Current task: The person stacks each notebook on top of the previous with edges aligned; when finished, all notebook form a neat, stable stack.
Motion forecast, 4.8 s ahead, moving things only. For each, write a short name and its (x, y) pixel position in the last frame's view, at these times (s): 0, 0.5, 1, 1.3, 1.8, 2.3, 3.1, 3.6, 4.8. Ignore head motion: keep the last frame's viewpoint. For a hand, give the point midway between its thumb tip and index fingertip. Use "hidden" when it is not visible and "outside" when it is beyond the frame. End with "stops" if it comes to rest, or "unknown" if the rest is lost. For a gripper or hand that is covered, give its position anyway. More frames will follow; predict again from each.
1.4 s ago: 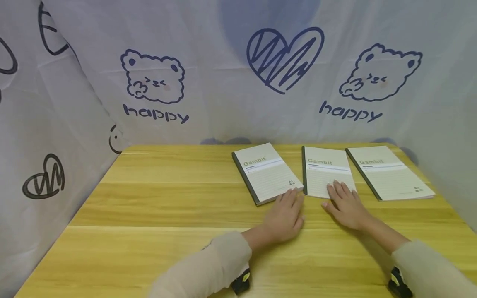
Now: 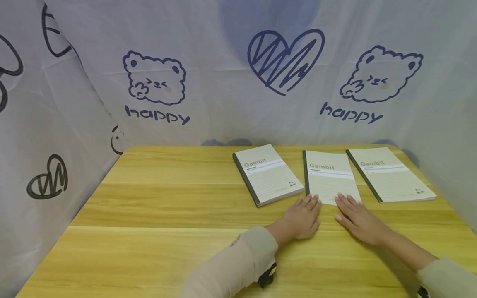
white Gambit notebook: (331, 176) (333, 181) (334, 187) (336, 190) (335, 190) (335, 190) (335, 190) (337, 187) (326, 169)
left hand: (315, 208) (318, 213) (321, 222) (322, 225) (319, 196) (318, 202) (314, 209) (324, 196) (310, 182)
right hand: (329, 204) (334, 208) (337, 213) (338, 218) (354, 198) (349, 200) (347, 202) (348, 202) (345, 187)

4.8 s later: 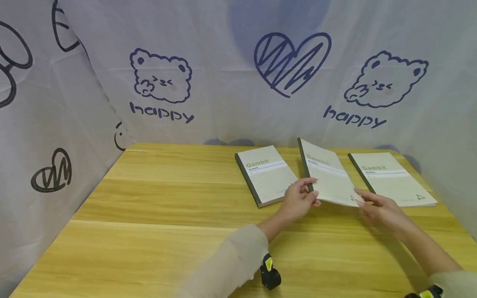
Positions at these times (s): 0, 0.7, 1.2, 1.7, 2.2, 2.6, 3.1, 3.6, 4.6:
white Gambit notebook: (329, 172) (301, 160) (283, 160) (272, 165) (269, 172) stops
left hand: (313, 185) (284, 179) (268, 179) (262, 183) (259, 187) (259, 189) (259, 190) (260, 190) (271, 186)
right hand: (347, 191) (324, 173) (307, 170) (297, 172) (293, 176) (292, 177) (292, 178) (290, 181) (309, 176)

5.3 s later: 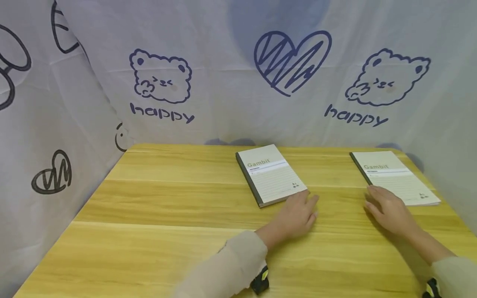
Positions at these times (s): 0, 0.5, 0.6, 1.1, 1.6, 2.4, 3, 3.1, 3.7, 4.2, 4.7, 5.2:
white Gambit notebook: (394, 177) (393, 178) (394, 177) (393, 177) (390, 179) (380, 182) (371, 185) (369, 186) (356, 188) (347, 190) (341, 193) (336, 196)
left hand: (311, 200) (329, 214) (333, 214) (348, 212) (346, 210) unknown
right hand: (357, 192) (383, 197) (388, 198) (394, 199) (387, 201) (366, 205) (359, 210) (357, 210) (348, 212) (344, 212) (345, 210) (342, 212)

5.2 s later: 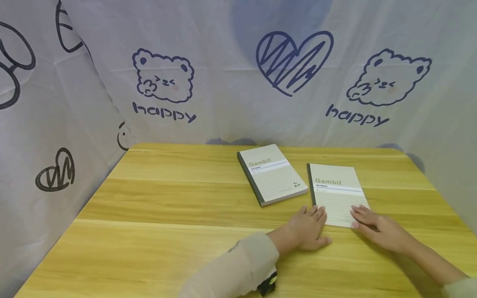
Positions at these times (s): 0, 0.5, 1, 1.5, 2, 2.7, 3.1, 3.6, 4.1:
white Gambit notebook: (338, 195) (337, 197) (338, 196) (337, 195) (339, 194) (338, 180) (329, 172) (311, 164) (292, 160)
left hand: (323, 223) (322, 208) (319, 207) (319, 208) (318, 204) (318, 189) (306, 183) (289, 178) (274, 176)
right hand: (344, 213) (351, 202) (356, 203) (352, 207) (352, 205) (357, 195) (348, 186) (330, 174) (314, 169)

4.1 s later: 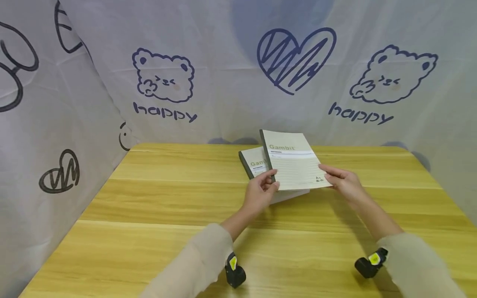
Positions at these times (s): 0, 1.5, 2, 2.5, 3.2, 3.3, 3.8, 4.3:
white Gambit notebook: (294, 160) (273, 171) (273, 171) (274, 171) (274, 172) (274, 173) (276, 174) (275, 180)
left hand: (275, 175) (263, 188) (264, 188) (259, 185) (255, 185) (254, 185) (251, 183) (250, 189)
right hand: (316, 168) (295, 169) (295, 172) (294, 174) (295, 178) (295, 179) (294, 187) (294, 193)

